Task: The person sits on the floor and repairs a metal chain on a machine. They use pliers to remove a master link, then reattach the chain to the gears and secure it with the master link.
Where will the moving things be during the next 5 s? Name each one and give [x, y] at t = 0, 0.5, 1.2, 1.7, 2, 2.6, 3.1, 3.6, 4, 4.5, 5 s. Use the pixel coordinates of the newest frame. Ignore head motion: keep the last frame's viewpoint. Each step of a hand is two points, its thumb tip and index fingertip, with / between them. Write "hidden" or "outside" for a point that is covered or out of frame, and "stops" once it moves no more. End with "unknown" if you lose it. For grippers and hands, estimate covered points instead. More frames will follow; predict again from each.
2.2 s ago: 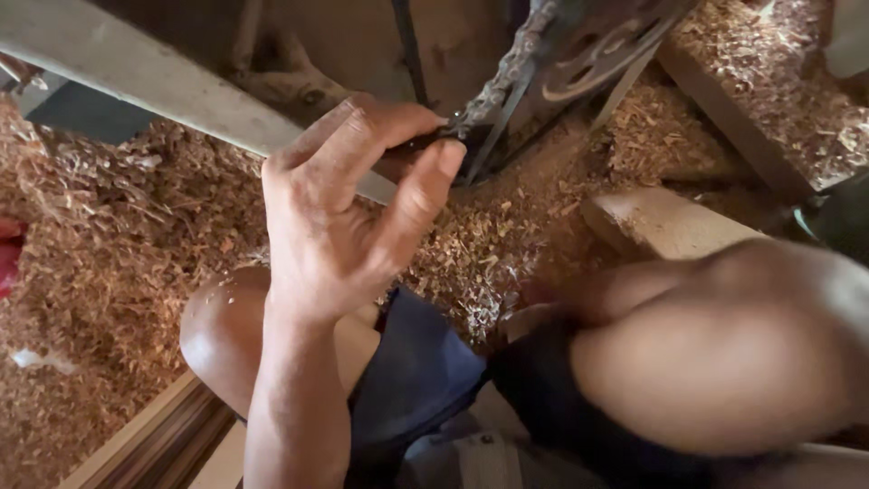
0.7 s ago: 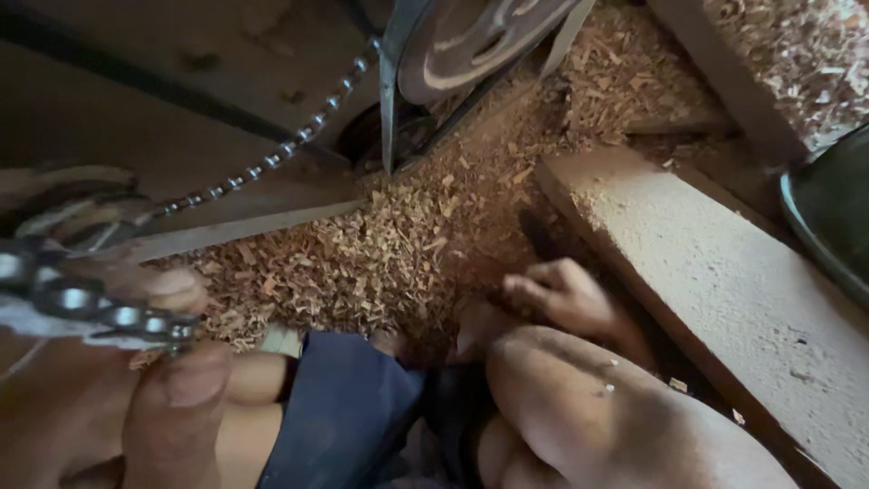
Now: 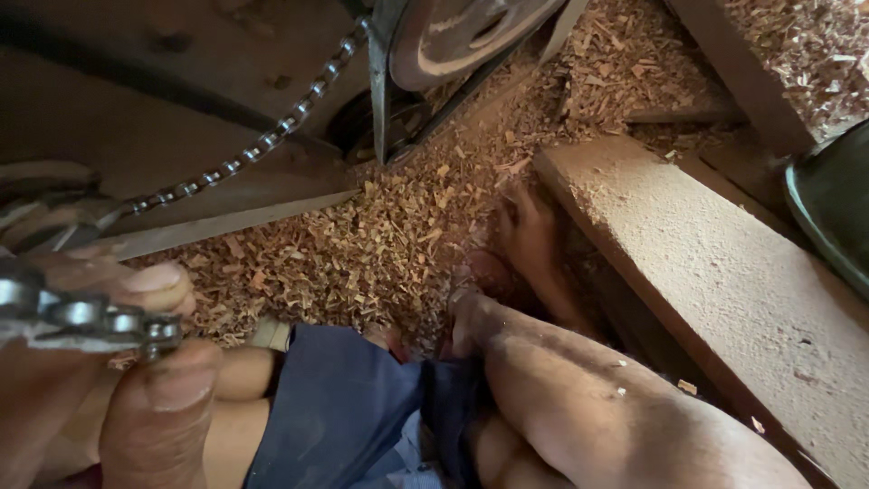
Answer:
metal roller chain: [75, 315] [77, 309] [119, 249] [102, 196] [73, 220] [63, 203] [240, 83] hidden hidden hidden hidden
small master link plate: hidden hidden hidden [520, 199] [532, 213] [558, 235] [529, 234] [619, 183] [326, 382] [172, 273] [248, 235]
left hand: [287, 327]/[260, 281] [278, 333]/[246, 280] [278, 338]/[246, 269] [258, 336]/[227, 271] [231, 365]/[183, 287] [240, 389]/[176, 333] [249, 335]/[173, 303] [165, 416]/[88, 378] outside outside outside
right hand: [500, 204]/[507, 189] [507, 220]/[513, 217] [505, 199]/[510, 195] [529, 204]/[515, 201] [549, 220]/[534, 223] [578, 239]/[563, 228] [549, 248]/[536, 224] [631, 205]/[640, 173] unknown

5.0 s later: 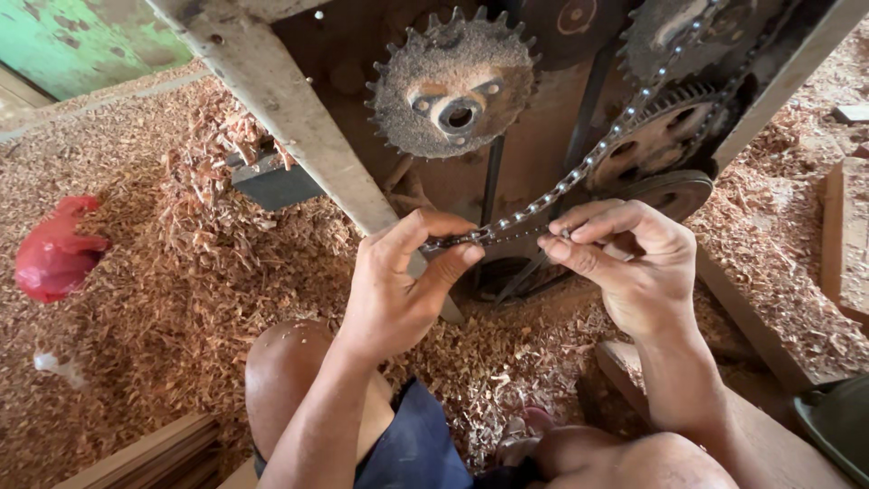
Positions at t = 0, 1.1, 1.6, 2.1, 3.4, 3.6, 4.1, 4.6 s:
metal roller chain: [604, 144] [599, 171] [600, 164] [601, 167] [612, 151] [616, 140] [635, 145] [668, 116]
small master link plate: [563, 234] [541, 252] [544, 252] [544, 249] hidden hidden hidden hidden
left hand: [477, 248]/[463, 230] [488, 257]/[479, 233] [483, 254]/[478, 233] [486, 257]/[480, 236] [488, 238]/[502, 220] [516, 230]/[520, 216] [534, 227]/[521, 233] [545, 228]/[547, 229]
right hand: [559, 250]/[582, 241] [540, 259]/[557, 258] [544, 260]/[556, 254] [558, 256]/[553, 244] [525, 244]/[536, 232] [527, 244]/[535, 231] [543, 245]/[561, 235] [552, 237]/[566, 237]

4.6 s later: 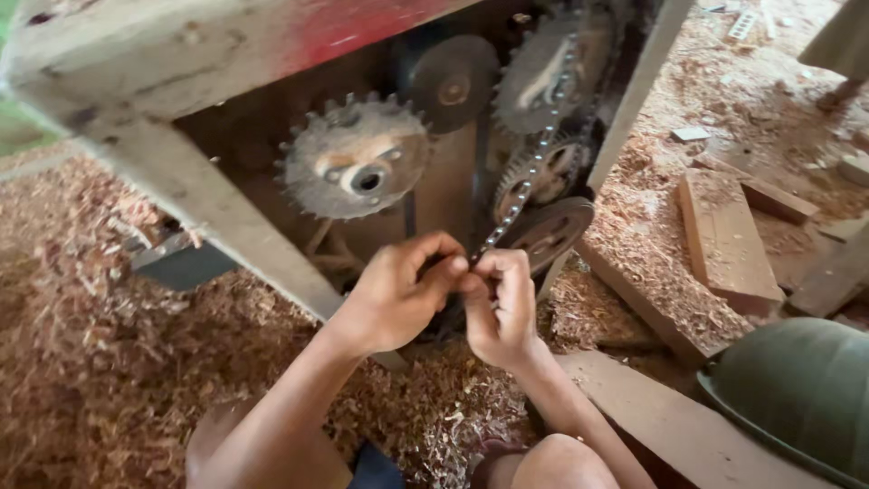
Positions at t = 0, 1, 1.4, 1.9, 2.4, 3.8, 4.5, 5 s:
metal roller chain: [536, 160] [520, 181] [510, 184] [487, 183] [488, 194] [499, 174] [501, 186] [505, 184]
small master link plate: hidden [451, 276] [441, 270] [425, 251] [441, 272] [434, 284] [421, 293] [421, 294]
left hand: [459, 267]/[461, 267] [447, 277]/[455, 274] [443, 270]/[452, 265] [420, 253]/[428, 248] [422, 278]/[430, 270] [410, 291]/[423, 292] [401, 311]/[405, 286] [394, 321]/[399, 288]
right hand: [468, 273]/[479, 271] [457, 289]/[465, 268] [439, 278]/[450, 261] [442, 255]/[441, 242] [472, 274]/[467, 280] [454, 299]/[471, 293] [433, 312]/[441, 303] [416, 304]/[434, 311]

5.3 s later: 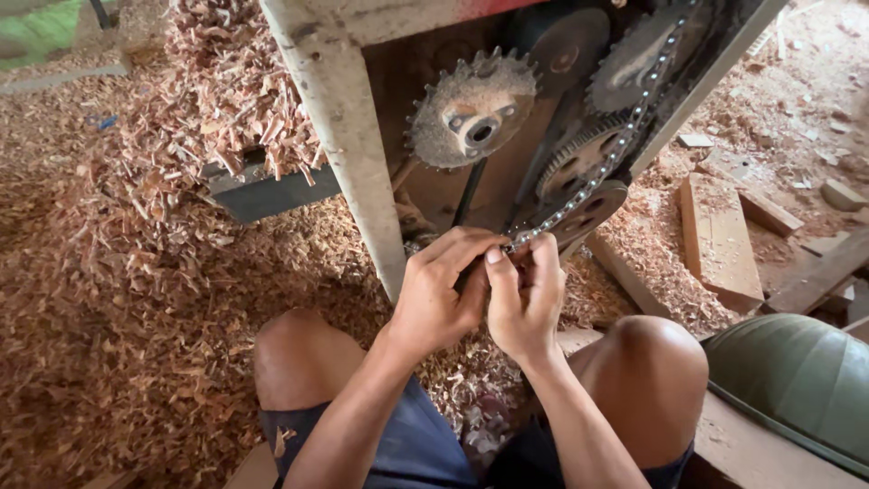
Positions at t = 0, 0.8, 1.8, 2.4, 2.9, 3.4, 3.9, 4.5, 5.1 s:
metal roller chain: [611, 160] [589, 175] [589, 181] [572, 187] [587, 164] [578, 159] [596, 140] [588, 152] [593, 151]
small master link plate: [506, 249] hidden hidden [512, 231] [505, 233] [498, 231] [491, 230] hidden hidden
left hand: [481, 265]/[498, 238] [486, 260]/[495, 237] [500, 249]/[505, 224] [503, 242]/[505, 221] [495, 244]/[494, 225] [485, 241]/[487, 221] [481, 242]/[483, 224] [490, 245]/[486, 223] [493, 244]/[493, 218]
right hand: [497, 253]/[513, 265] [502, 256]/[517, 249] [514, 243]/[525, 246] [518, 247]/[521, 253] [664, 218]/[674, 209] outside [616, 190]/[602, 190] [519, 234]/[520, 208] [515, 229]/[522, 228]

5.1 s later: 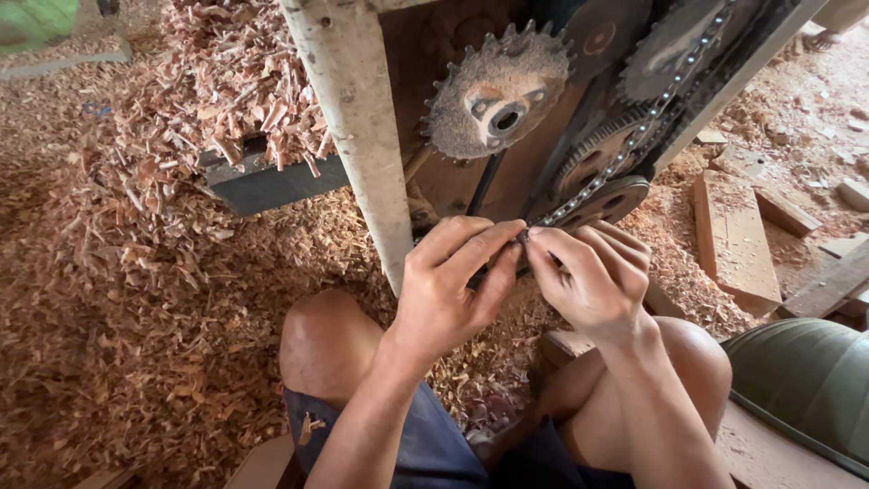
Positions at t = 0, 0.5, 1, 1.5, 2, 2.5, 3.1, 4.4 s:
metal roller chain: [627, 149] [636, 144] [623, 142] [641, 122] [600, 190] [616, 156] [620, 154] [624, 163]
left hand: [512, 249]/[515, 222] [510, 247]/[518, 218] [501, 232]/[511, 208] [514, 241]/[522, 209] [518, 245]/[527, 219] [512, 245]/[519, 218] [509, 249]/[518, 220] [516, 247]/[526, 220]
right hand: [534, 231]/[544, 231] [532, 233]/[540, 232] [519, 237]/[513, 220] [522, 235]/[530, 212] [686, 164]/[649, 168] outside outside [844, 154]/[837, 119]

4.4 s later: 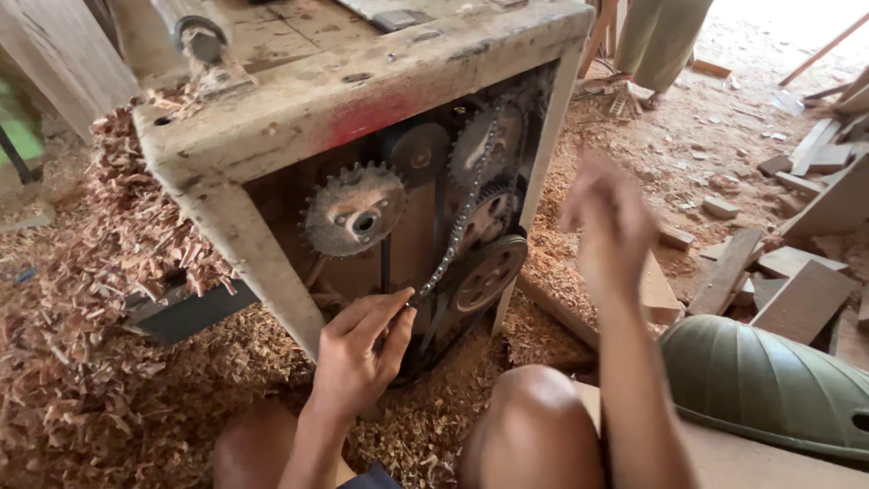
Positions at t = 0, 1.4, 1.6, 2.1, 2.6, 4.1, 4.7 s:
metal roller chain: [459, 228] [401, 228] [437, 239] [442, 230] [434, 228] [441, 239] [453, 229]
orange-handled pliers: hidden hidden hidden [492, 364] [602, 356] [447, 358] [455, 361]
left hand: [406, 314]/[404, 290] [388, 304]/[377, 289] [404, 312]/[400, 294] [405, 314]/[393, 291] [397, 319]/[388, 298] [397, 325]/[393, 306] [399, 323]/[393, 304]
right hand: [592, 180]/[580, 160] [517, 407]/[518, 412] [518, 452]/[524, 458] [498, 394]/[492, 394] [570, 398]/[541, 382] [445, 389]/[460, 387] [451, 389]/[461, 373]

